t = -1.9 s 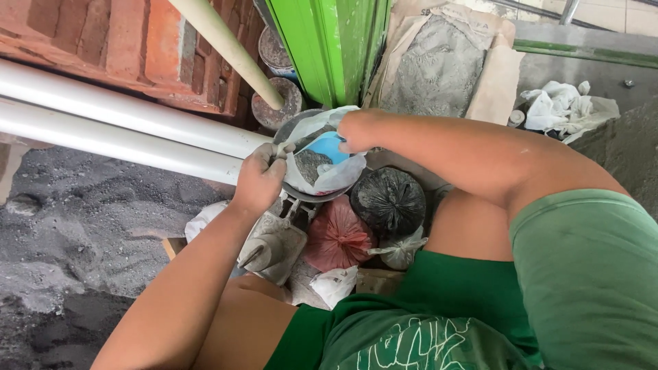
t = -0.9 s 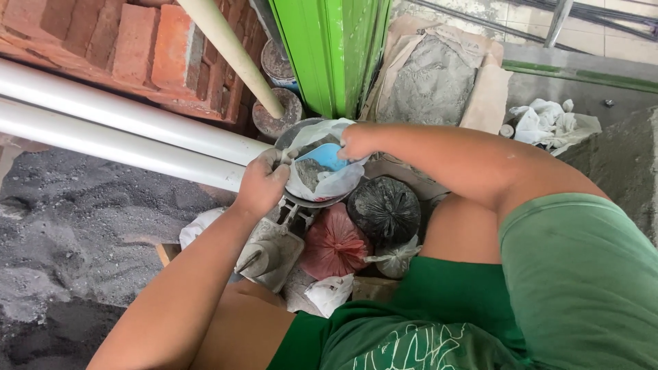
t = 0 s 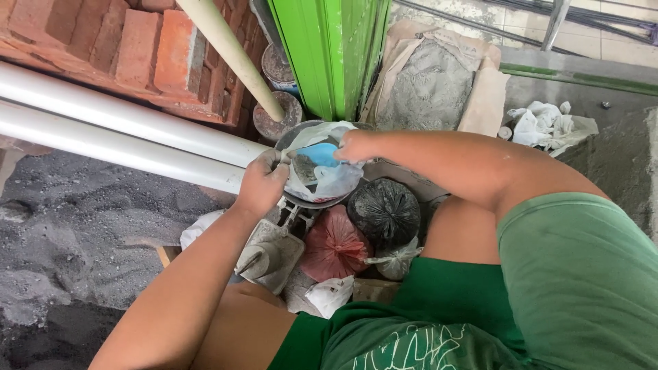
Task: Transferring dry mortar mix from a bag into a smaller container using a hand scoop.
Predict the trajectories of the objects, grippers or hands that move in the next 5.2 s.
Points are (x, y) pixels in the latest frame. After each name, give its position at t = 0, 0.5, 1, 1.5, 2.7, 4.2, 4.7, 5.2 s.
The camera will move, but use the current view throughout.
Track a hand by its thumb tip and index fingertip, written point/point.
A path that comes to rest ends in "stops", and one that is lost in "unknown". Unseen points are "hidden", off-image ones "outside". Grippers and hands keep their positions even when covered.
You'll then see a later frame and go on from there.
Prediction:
blue plastic hand scoop: (319, 156) (320, 154) (342, 145) (400, 122) (496, 99) (494, 110) (487, 107) (468, 106)
left hand: (287, 168)/(294, 163) (291, 167)/(294, 162) (284, 159)/(284, 157) (279, 168)/(275, 160) (241, 188)/(239, 183) (232, 193)/(233, 189) (237, 194)/(232, 188) (235, 198)/(234, 194)
right hand: (333, 160)/(349, 167) (336, 158)/(349, 167) (368, 135)/(380, 144) (432, 113)/(442, 119) (529, 111)/(533, 125) (516, 113)/(533, 124) (510, 111)/(528, 120) (489, 109)/(508, 114)

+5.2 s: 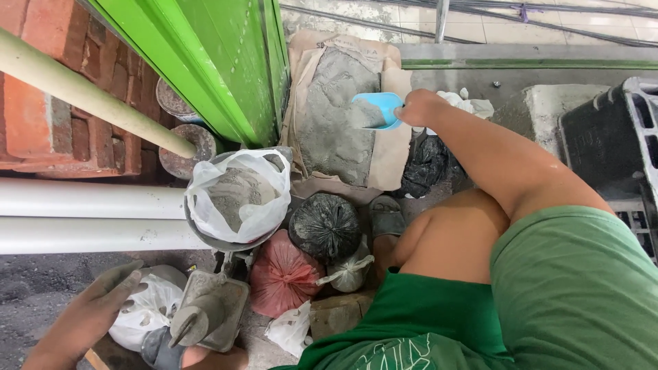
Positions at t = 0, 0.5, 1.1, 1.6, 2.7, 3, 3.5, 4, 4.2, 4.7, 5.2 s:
blue plastic hand scoop: (377, 111) (360, 111) (374, 89) (373, 76) (382, 104) (371, 100) (354, 142) (359, 96) (335, 97) (305, 110) (325, 106)
left hand: (137, 273)/(140, 264) (140, 273)/(144, 263) (137, 279)/(144, 271) (139, 277)/(144, 267) (145, 279)/(146, 272) (148, 279)/(146, 270) (146, 283)/(146, 277) (156, 261)/(150, 252) (177, 235)/(172, 238) (206, 223)/(193, 214) (190, 229)/(187, 221)
right hand: (396, 111)/(413, 113) (379, 109)/(398, 117) (389, 94)/(404, 103) (404, 95)/(401, 100) (404, 102)/(410, 109) (406, 117)/(399, 116) (375, 143)/(376, 135) (388, 99)/(396, 99) (368, 107)/(380, 99) (336, 136)/(351, 113) (376, 109)/(378, 96)

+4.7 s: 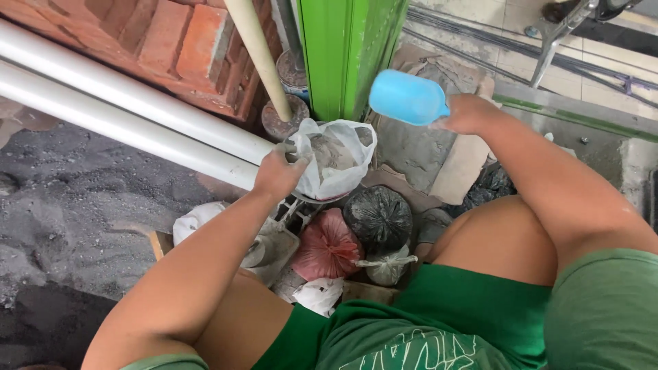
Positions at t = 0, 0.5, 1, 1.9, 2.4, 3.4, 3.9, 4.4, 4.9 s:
blue plastic hand scoop: (408, 99) (421, 104) (355, 95) (342, 63) (337, 122) (337, 160) (338, 143) (334, 140) (334, 148)
left hand: (308, 158)/(294, 151) (292, 159)/(286, 156) (293, 164)/(287, 162) (293, 163)/(287, 163) (292, 157)/(290, 162) (293, 161)/(292, 163) (305, 171)/(305, 172) stops
right hand: (429, 126)/(446, 113) (469, 117)/(473, 108) (370, 135)/(395, 134) (365, 124)/(376, 132) (372, 140)/(391, 146) (382, 171)/(389, 173) (368, 165)/(372, 159) (370, 155)/(373, 155) (363, 162)/(374, 168)

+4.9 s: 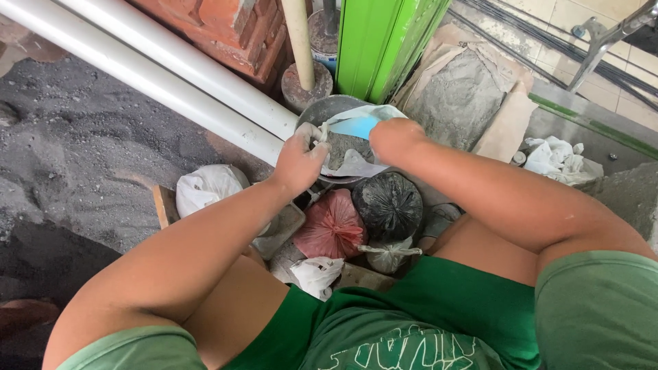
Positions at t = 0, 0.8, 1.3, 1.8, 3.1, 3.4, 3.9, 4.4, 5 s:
blue plastic hand scoop: (355, 127) (358, 141) (352, 141) (349, 144) stops
right hand: (383, 147)/(393, 154) (371, 143)/(385, 147) (363, 152)/(374, 157) (361, 155)/(372, 161) (360, 150)/(372, 155) (357, 148)/(370, 155) (357, 145)/(369, 152) (358, 145)/(369, 152) (359, 156)/(368, 163)

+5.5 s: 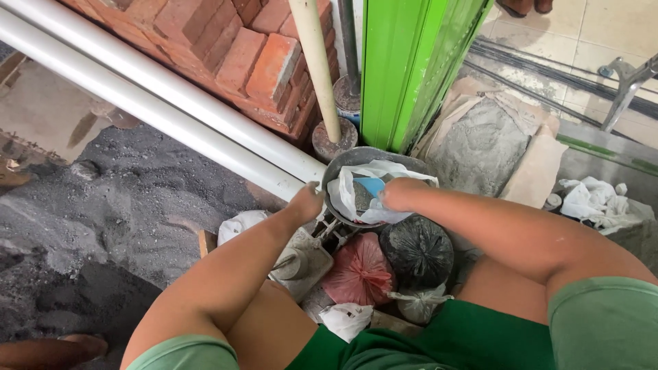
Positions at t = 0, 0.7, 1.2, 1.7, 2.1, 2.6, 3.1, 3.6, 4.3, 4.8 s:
left hand: (323, 191)/(317, 184) (334, 208)/(331, 197) (335, 213)/(334, 201) (334, 213)/(334, 201) (334, 213)/(336, 196) (333, 211)/(334, 197) (334, 212)/(334, 192) (335, 211)/(332, 191) (337, 210)/(333, 188) (341, 214)/(330, 192)
right hand: (379, 194)/(392, 202) (382, 193)/(398, 205) (386, 193)/(398, 204) (387, 191)/(400, 203) (386, 189)/(399, 200) (388, 189)/(400, 199) (389, 189)/(400, 199) stops

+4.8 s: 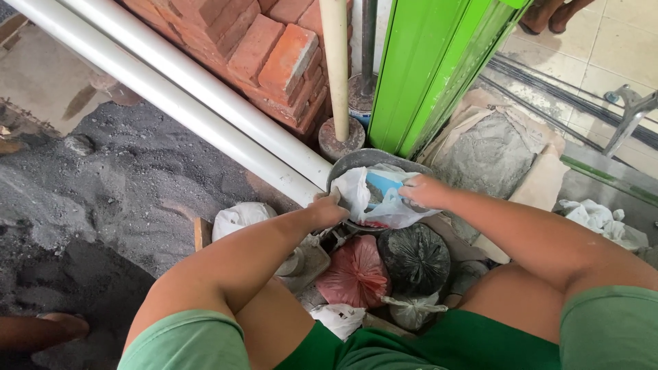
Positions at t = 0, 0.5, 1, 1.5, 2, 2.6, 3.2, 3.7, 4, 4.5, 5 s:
blue plastic hand scoop: (382, 186) (383, 186) (387, 185) (396, 179) (427, 175) (517, 178) (533, 184) (532, 197) (533, 200) (523, 190) (516, 189)
left hand: (346, 215)/(335, 192) (345, 218)/(333, 192) (341, 204)/(334, 190) (374, 192)/(357, 176) (361, 177)/(349, 167) (352, 176)/(343, 162) (335, 179)/(329, 170) (338, 177)/(332, 166) (338, 176)/(332, 166) (334, 178)/(330, 168) (333, 179)/(328, 169)
right hand: (400, 191)/(408, 203) (403, 199)/(409, 197) (412, 185)/(429, 199) (431, 179)/(437, 194) (469, 179)/(477, 190) (557, 192)/(567, 204) (559, 191)/(575, 195) (559, 198)/(577, 198) (558, 200)/(576, 197) (552, 194)/(567, 191) (540, 191)/(555, 188)

